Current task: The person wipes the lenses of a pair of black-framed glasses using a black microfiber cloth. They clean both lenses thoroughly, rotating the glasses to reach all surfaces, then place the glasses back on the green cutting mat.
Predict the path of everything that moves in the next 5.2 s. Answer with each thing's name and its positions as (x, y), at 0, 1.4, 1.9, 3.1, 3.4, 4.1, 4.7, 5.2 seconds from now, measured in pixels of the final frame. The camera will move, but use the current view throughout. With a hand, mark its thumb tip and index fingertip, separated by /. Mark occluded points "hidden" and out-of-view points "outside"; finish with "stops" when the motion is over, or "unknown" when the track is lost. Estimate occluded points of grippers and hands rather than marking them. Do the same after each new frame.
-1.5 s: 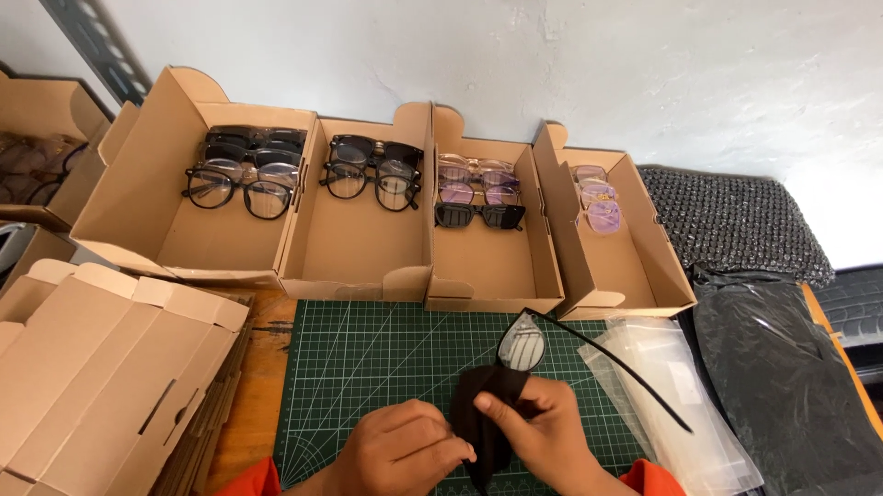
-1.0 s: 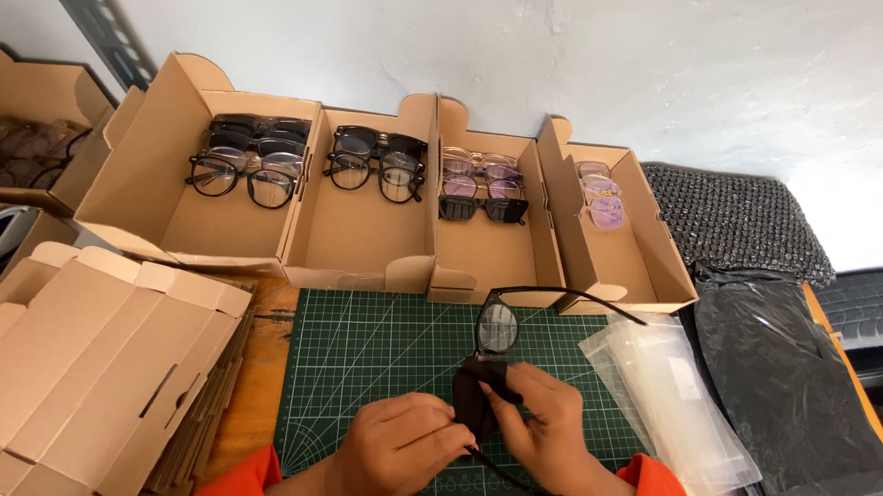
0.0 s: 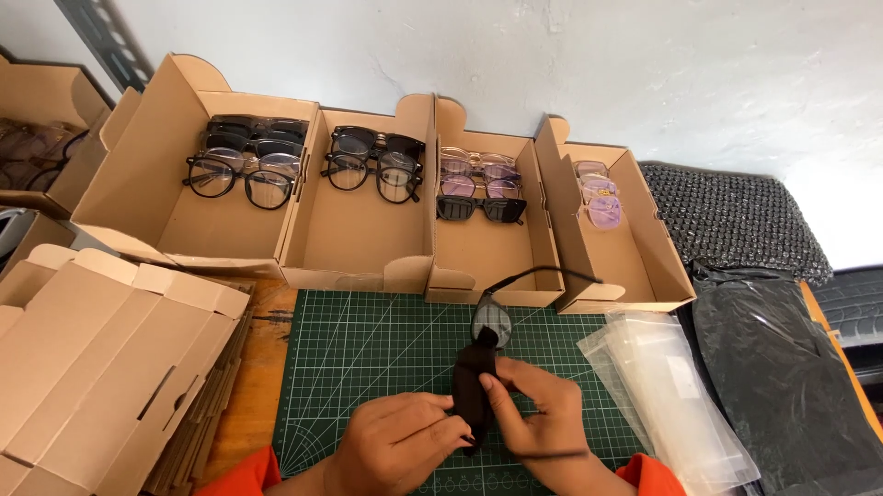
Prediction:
black-framed glasses: (480, 353) (484, 357) (498, 375) (504, 378) (498, 373) (499, 368) (492, 375) (492, 399)
black microfiber cloth: (473, 386) (521, 357) (501, 358) (511, 354) (508, 350) (527, 342) (526, 340) (557, 323)
left hand: (474, 430)/(461, 432) (463, 422)/(456, 426) (460, 428)/(459, 431) (476, 460)/(462, 448) (471, 451)/(464, 440) (473, 435)/(458, 437) (467, 449)/(456, 447) (459, 457)/(455, 442)
right hand: (488, 379)/(479, 367) (540, 369)/(529, 362) (511, 360)/(521, 354) (522, 351)/(556, 322) (521, 345)/(541, 295) (539, 331)/(566, 287) (527, 341)/(553, 288) (590, 317)/(583, 294)

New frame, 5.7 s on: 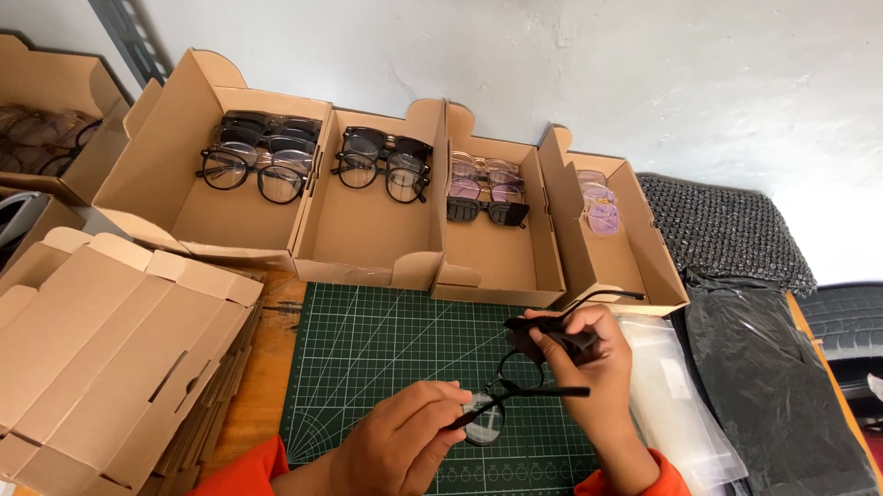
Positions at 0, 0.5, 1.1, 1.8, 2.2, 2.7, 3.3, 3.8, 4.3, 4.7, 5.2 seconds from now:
black-framed glasses: (499, 389) (487, 393) (487, 394) (490, 395) (492, 393) (491, 392) (473, 369) (469, 368) (479, 378) (466, 366) (470, 370)
black microfiber cloth: (546, 336) (544, 337) (579, 327) (593, 327) (553, 337) (546, 336) (534, 400) (457, 440) (484, 437) (472, 441) (499, 455)
left hand: (457, 431)/(463, 417) (459, 449)/(460, 429) (465, 454)/(466, 434) (474, 456)/(467, 439) (477, 463)/(469, 443) (474, 459)/(464, 442) (486, 447)/(471, 432) (466, 446)/(466, 428) (477, 454)/(481, 441) (475, 455)/(480, 442) (482, 462)/(480, 442)
right hand: (539, 336)/(570, 335) (535, 335)/(568, 320) (578, 325)/(635, 285) (595, 322)/(659, 284) (545, 338)/(593, 275) (538, 336)/(571, 278) (568, 397)/(544, 413) (465, 454)/(464, 443) (492, 472)/(557, 439) (481, 474)/(470, 433) (503, 467)/(505, 415)

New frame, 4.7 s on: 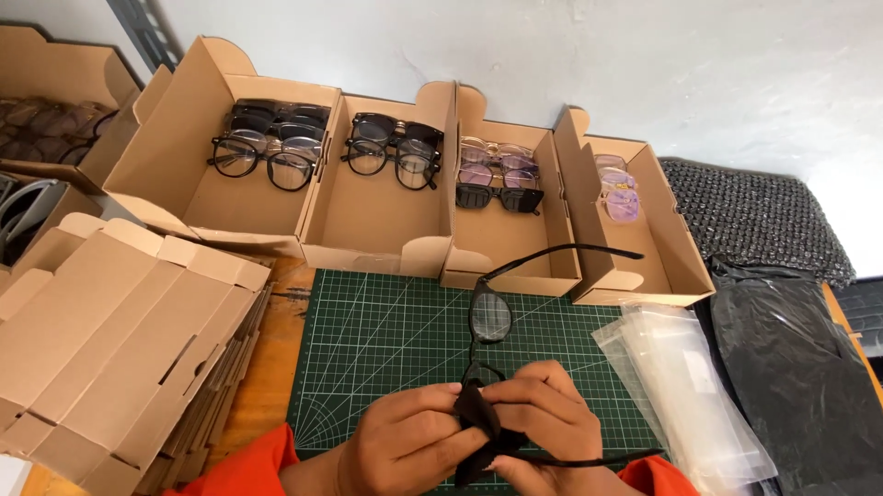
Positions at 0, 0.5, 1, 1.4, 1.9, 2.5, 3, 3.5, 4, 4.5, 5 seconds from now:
black-framed glasses: (475, 353) (479, 358) (480, 372) (474, 364) (472, 362) (466, 363) (537, 429) (565, 451) (549, 443) (525, 354) (526, 359)
black microfiber cloth: (480, 430) (510, 446) (594, 404) (571, 388) (585, 386) (570, 388) (583, 434) (642, 399) (607, 357) (585, 347) (608, 335)
left hand: (482, 445)/(488, 432) (491, 452)/(488, 432) (503, 446)/(482, 434) (498, 436)/(478, 430) (499, 439)/(478, 430) (498, 438)/(477, 431) (498, 476)/(490, 375) (486, 439)/(478, 438) (498, 452)/(494, 430) (473, 410)/(465, 387) (482, 416)/(466, 398)
right hand: (488, 464)/(479, 423) (513, 459)/(515, 405) (608, 395)/(586, 401) (567, 391)/(573, 386) (582, 404)/(588, 382) (560, 409)/(568, 400) (617, 406)/(591, 439) (638, 347)/(646, 387) (624, 344)/(609, 358) (622, 339)/(593, 316) (660, 343)/(642, 304)

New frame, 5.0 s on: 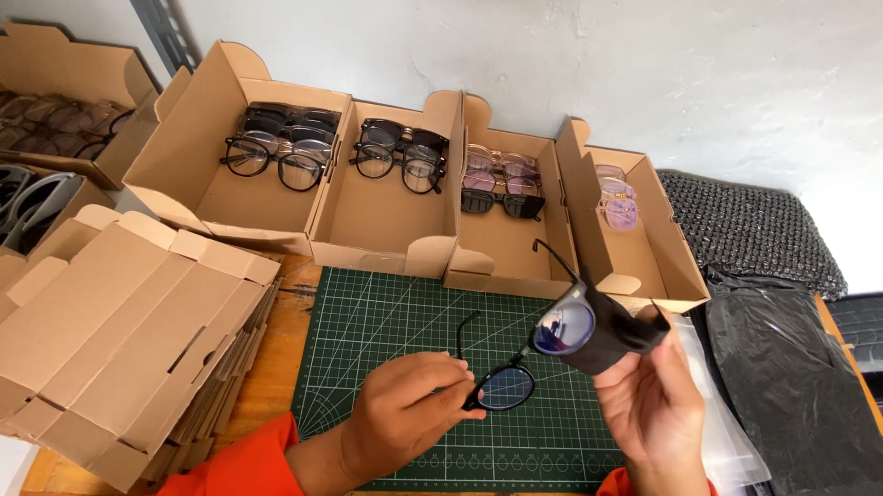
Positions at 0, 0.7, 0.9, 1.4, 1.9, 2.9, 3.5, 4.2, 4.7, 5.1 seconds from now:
black-framed glasses: (528, 354) (546, 383) (547, 389) (546, 385) (553, 394) (552, 391) (552, 392) (550, 391) (549, 389) (552, 399)
black microfiber cloth: (607, 335) (584, 347) (596, 349) (566, 353) (583, 361) (589, 362) (586, 366) (583, 364) (582, 361) (595, 368)
left hand: (484, 409)/(469, 390) (503, 435)/(481, 418) (504, 439)/(485, 425) (505, 437)/(484, 425) (504, 442)/(484, 425) (491, 427)/(492, 409) (494, 430)/(490, 409) (496, 434)/(487, 413) (497, 432)/(486, 412) (500, 436)/(491, 418)
right hand: (657, 342)/(640, 305) (580, 367)/(616, 341) (604, 352)/(655, 352) (607, 345)/(600, 365) (596, 358)/(568, 352) (580, 379)/(575, 371) (569, 385)/(577, 383) (562, 379)/(571, 374) (569, 377)/(575, 373) (596, 371)/(573, 382)

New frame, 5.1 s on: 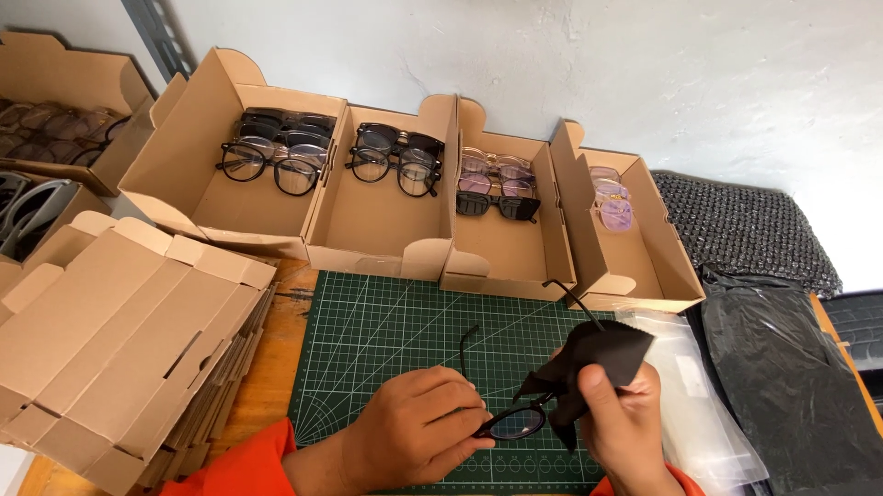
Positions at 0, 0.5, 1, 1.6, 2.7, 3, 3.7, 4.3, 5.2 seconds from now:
black-framed glasses: (548, 400) (544, 397) (542, 387) (514, 362) (529, 381) (533, 387) (507, 355) (512, 379) (501, 365)
black microfiber cloth: (590, 368) (579, 368) (571, 359) (532, 391) (521, 399) (521, 415) (506, 420) (499, 420) (498, 412)
left hand: (496, 437)/(487, 419) (495, 436)/(485, 421) (496, 428)/(479, 416) (478, 420)/(474, 399) (491, 419)/(475, 419) (493, 435)/(488, 430) (473, 422)/(476, 409) (491, 431)/(473, 425) (486, 414)/(478, 421)
right hand: (591, 371)/(569, 383) (557, 387)/(561, 378) (611, 358)/(567, 352) (556, 444)/(522, 398) (506, 421)/(516, 388) (499, 424)/(511, 405) (522, 414)/(532, 406) (509, 408)/(497, 415) (493, 420)/(483, 399)

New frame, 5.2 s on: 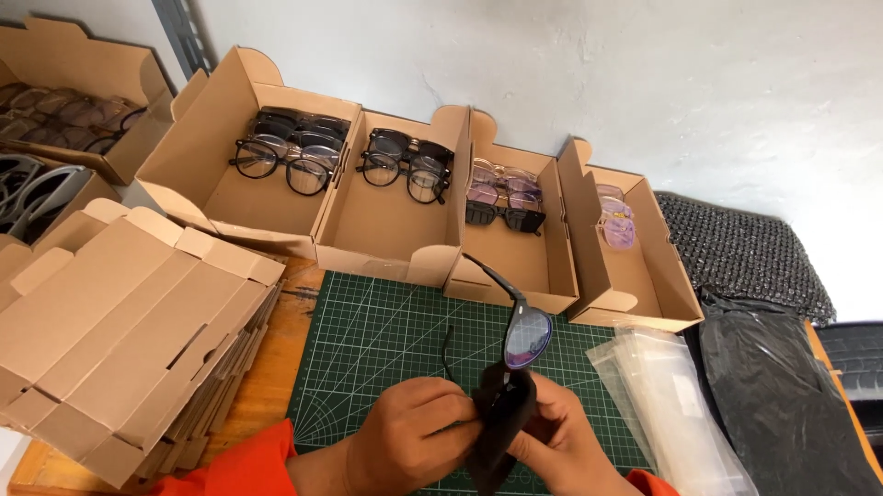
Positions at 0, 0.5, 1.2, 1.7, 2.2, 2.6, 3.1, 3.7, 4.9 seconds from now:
black-framed glasses: (506, 373) (504, 375) (506, 384) (506, 381) (512, 389) (516, 395) (507, 397) stops
black microfiber cloth: (501, 420) (507, 423) (506, 432) (503, 429) (505, 432) (508, 443) (505, 446) (503, 443) (500, 423)
left hand: (491, 421)/(482, 428) (491, 421)/(479, 425) (489, 427)/(480, 437) (491, 432)/(471, 436) (500, 445)/(466, 443) (491, 447)/(481, 446) (484, 434)/(481, 441) (487, 448)/(482, 450) (474, 403)/(479, 412)
right hand: (496, 428)/(486, 407) (502, 412)/(488, 397) (492, 436)/(498, 430) (521, 404)/(512, 436) (520, 415)/(497, 426) (489, 436)/(502, 446) (483, 435)/(511, 451) (485, 435)/(486, 434) (491, 403)/(511, 423)

